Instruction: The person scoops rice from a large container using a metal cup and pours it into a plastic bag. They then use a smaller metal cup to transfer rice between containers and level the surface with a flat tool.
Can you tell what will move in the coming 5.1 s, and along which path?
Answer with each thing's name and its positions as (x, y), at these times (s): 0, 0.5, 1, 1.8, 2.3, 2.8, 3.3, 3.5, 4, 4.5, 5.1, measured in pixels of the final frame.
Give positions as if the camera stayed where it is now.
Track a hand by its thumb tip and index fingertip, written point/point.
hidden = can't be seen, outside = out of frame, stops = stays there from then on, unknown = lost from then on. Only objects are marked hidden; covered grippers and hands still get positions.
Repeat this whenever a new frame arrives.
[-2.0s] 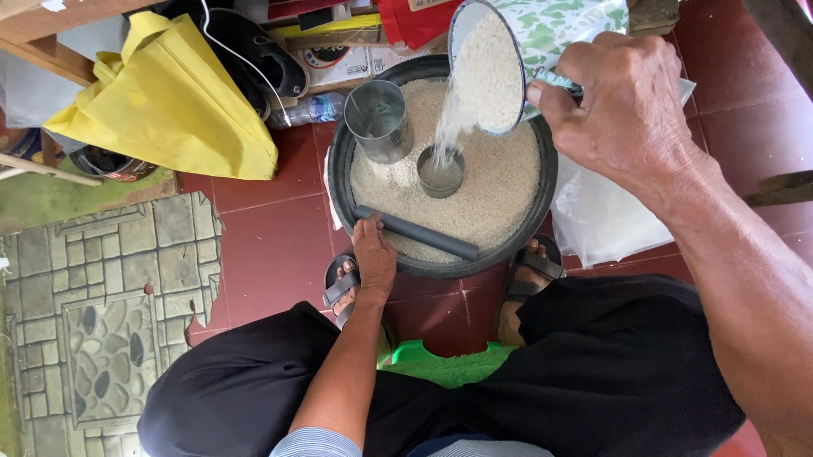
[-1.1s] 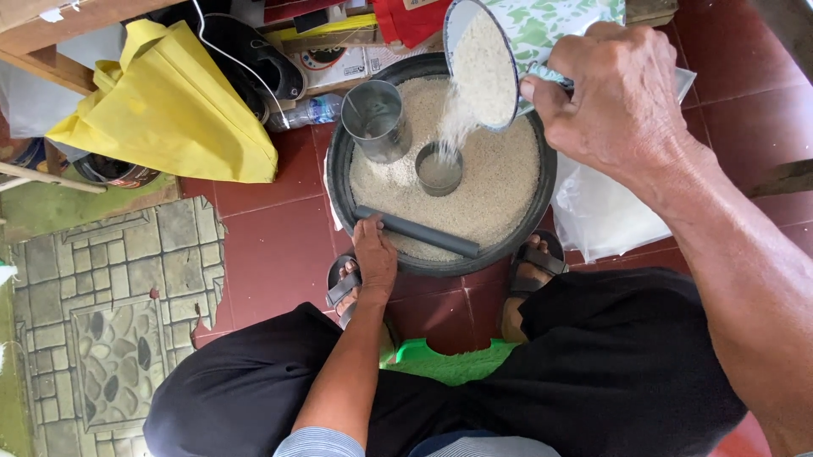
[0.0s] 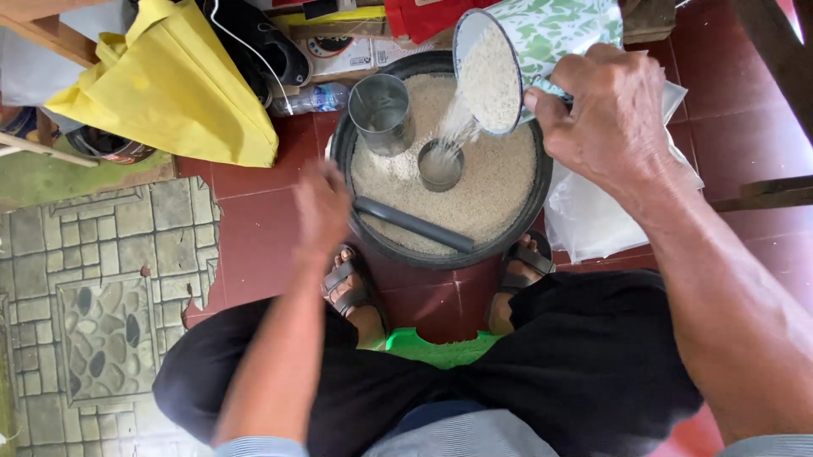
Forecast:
green and white patterned enamel mug: (540, 57) (528, 56) (522, 55) (555, 40) (540, 53) (563, 50) (549, 54) (544, 58) (553, 55) (553, 55) (538, 54)
left hand: (331, 177)/(344, 180) (207, 117)/(217, 110) (196, 115)/(202, 104) (190, 104)/(196, 94) (188, 111)/(195, 98) (179, 113)/(188, 98) (183, 113)/(189, 98) (183, 113)/(190, 98) stops
right hand: (536, 90)/(571, 108) (529, 88)/(559, 102) (524, 99)/(556, 116) (551, 95)/(583, 108) (534, 106)/(569, 123) (557, 103)/(593, 128) (547, 110)/(571, 130) (537, 109)/(570, 133) (552, 110)/(580, 132) (552, 113)/(574, 131) (523, 114)/(561, 136)

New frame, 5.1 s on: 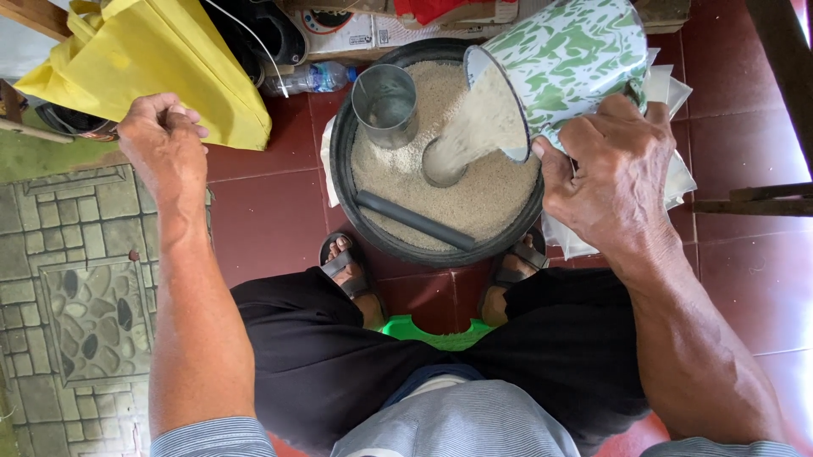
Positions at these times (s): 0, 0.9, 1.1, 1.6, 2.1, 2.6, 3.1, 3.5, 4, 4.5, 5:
green and white patterned enamel mug: (560, 71) (567, 71) (558, 69) (573, 66) (549, 86) (511, 102) (491, 101) (487, 106) stops
dark gray leveling pipe: (415, 221) (415, 221) (415, 221) (415, 221) (415, 221) (415, 221) (415, 221) (415, 221) (425, 218) (450, 216) (446, 186)
left hand: (171, 111)/(181, 97) (169, 111)/(177, 97) (168, 111)/(176, 97) (168, 113)/(177, 97) (174, 109)/(184, 92) (176, 129)/(183, 116) (177, 134)/(182, 117) (255, 124)/(257, 112) (335, 172)/(343, 171) (391, 197)/(393, 196) (404, 167)/(398, 161)
right hand: (541, 136)/(580, 165) (552, 131)/(581, 164) (543, 134)/(578, 169) (558, 128)/(584, 161) (575, 111)/(578, 119) (531, 113)/(536, 116) (516, 111)/(521, 119) (455, 217)/(460, 203) (442, 232)/(438, 222) (489, 243)/(484, 231) (472, 206)/(465, 193)

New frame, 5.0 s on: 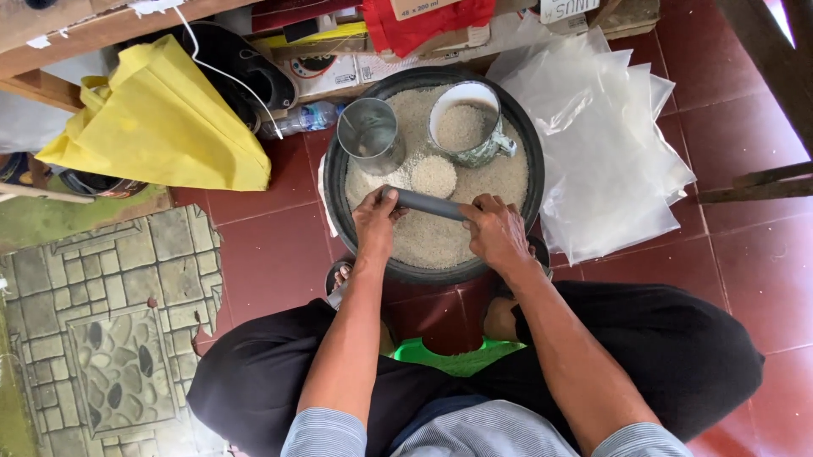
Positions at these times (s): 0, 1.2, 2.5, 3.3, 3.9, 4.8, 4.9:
narrow metal measuring cup: (433, 176) (433, 176) (433, 176) (431, 182) (435, 194) (454, 186) (449, 190)
wide metal measuring cup: (371, 135) (371, 135) (371, 135) (373, 139) (393, 136) (402, 165) (402, 165)
dark gray leveling pipe: (434, 206) (452, 183) (426, 244) (438, 244) stops
left hand: (394, 192)/(390, 187) (414, 157)/(403, 162) (387, 228)/(381, 231) (372, 140)/(371, 146) (383, 156)/(363, 121) (393, 163)/(382, 177) (410, 162)/(420, 171)
right hand: (466, 223)/(458, 210) (476, 206)/(475, 192) (456, 260)/(448, 248) (413, 206)/(450, 167) (421, 213)/(450, 175) (435, 210)/(473, 160) (432, 214)/(469, 161)

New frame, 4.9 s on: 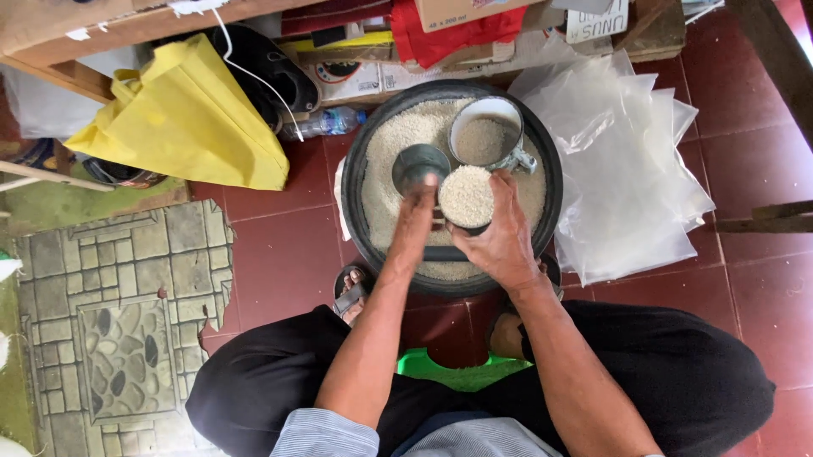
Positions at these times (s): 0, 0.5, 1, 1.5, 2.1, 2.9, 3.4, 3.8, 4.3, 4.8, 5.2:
narrow metal measuring cup: (467, 201) (467, 204) (490, 179) (490, 170) (483, 148) (478, 128) (479, 123) (475, 122) (477, 121) (481, 116) (479, 113)
left hand: (430, 171)/(438, 179) (442, 177)/(457, 179) (411, 191)/(407, 203) (410, 194)/(400, 188) (369, 165)/(378, 181) (253, 166)/(265, 174) (248, 182)/(261, 182) (242, 162)/(257, 166) (221, 185)/(233, 182) (205, 179)/(218, 177) (211, 206)/(221, 202)
right hand: (448, 223)/(490, 173) (472, 214)/(491, 194) (500, 188)/(512, 174) (502, 179)/(526, 166) (487, 156)/(511, 132) (477, 140)/(494, 113) (482, 129)/(510, 95) (477, 126)/(506, 90) (480, 133)/(509, 97) (481, 126)/(512, 90) (481, 124)/(511, 82)

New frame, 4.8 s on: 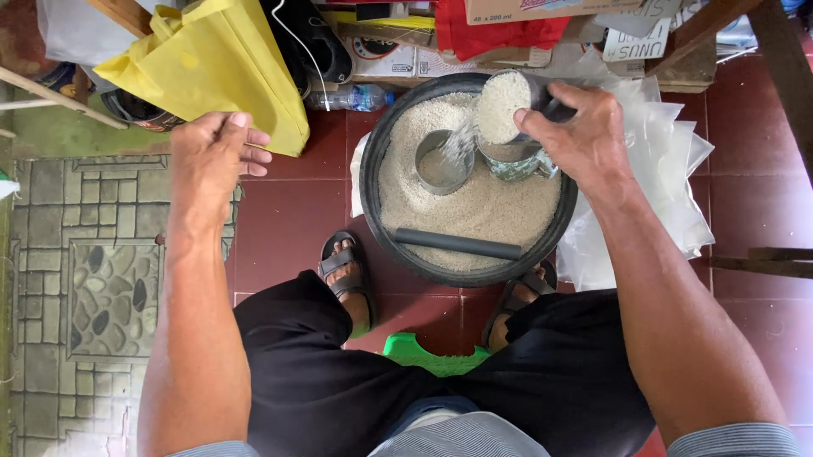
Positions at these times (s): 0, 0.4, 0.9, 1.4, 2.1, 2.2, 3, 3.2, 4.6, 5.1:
narrow metal measuring cup: (520, 109) (520, 105) (519, 105) (520, 102) (523, 95) (523, 94) (532, 88) (534, 87) (530, 86) (520, 88)
left hand: (243, 121)/(255, 122) (242, 149)/(251, 148) (242, 129)/(250, 131) (236, 131)/(244, 132) (237, 138)/(243, 137) (236, 138)/(242, 136) (234, 142)/(238, 138) (233, 141)/(236, 138) (225, 147)/(225, 142) (223, 146)/(225, 141)
right hand: (520, 118)/(554, 90) (522, 115)/(556, 81) (520, 116)/(553, 81) (517, 116)/(545, 81) (514, 113)/(536, 82) (512, 111)/(530, 86) (520, 107)/(537, 79) (520, 108)/(542, 76) (510, 110)/(537, 72) (498, 115)/(526, 73)

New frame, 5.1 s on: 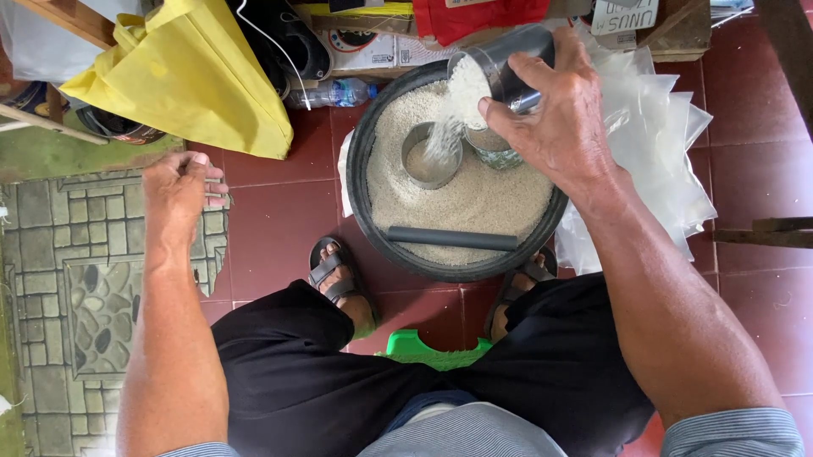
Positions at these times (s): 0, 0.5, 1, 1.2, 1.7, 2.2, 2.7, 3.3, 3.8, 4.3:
narrow metal measuring cup: (504, 76) (498, 73) (507, 68) (507, 67) (501, 68) (493, 71) (501, 65) (507, 58) (497, 62) (493, 62)
left hand: (202, 159)/(204, 154) (200, 160)/(200, 154) (196, 161)/(197, 155) (194, 160)/(197, 155) (192, 162)/(195, 158) (189, 163)/(189, 157) (182, 170)/(182, 161) (177, 174)/(180, 166) stops
right hand: (483, 107)/(509, 59) (478, 104)/(503, 59) (489, 98)/(508, 61) (491, 96)/(511, 65) (485, 99)/(502, 67) (478, 107)/(490, 69) (486, 100)/(503, 64) (488, 100)/(508, 62) (481, 106)/(499, 63) (477, 101)/(493, 59)

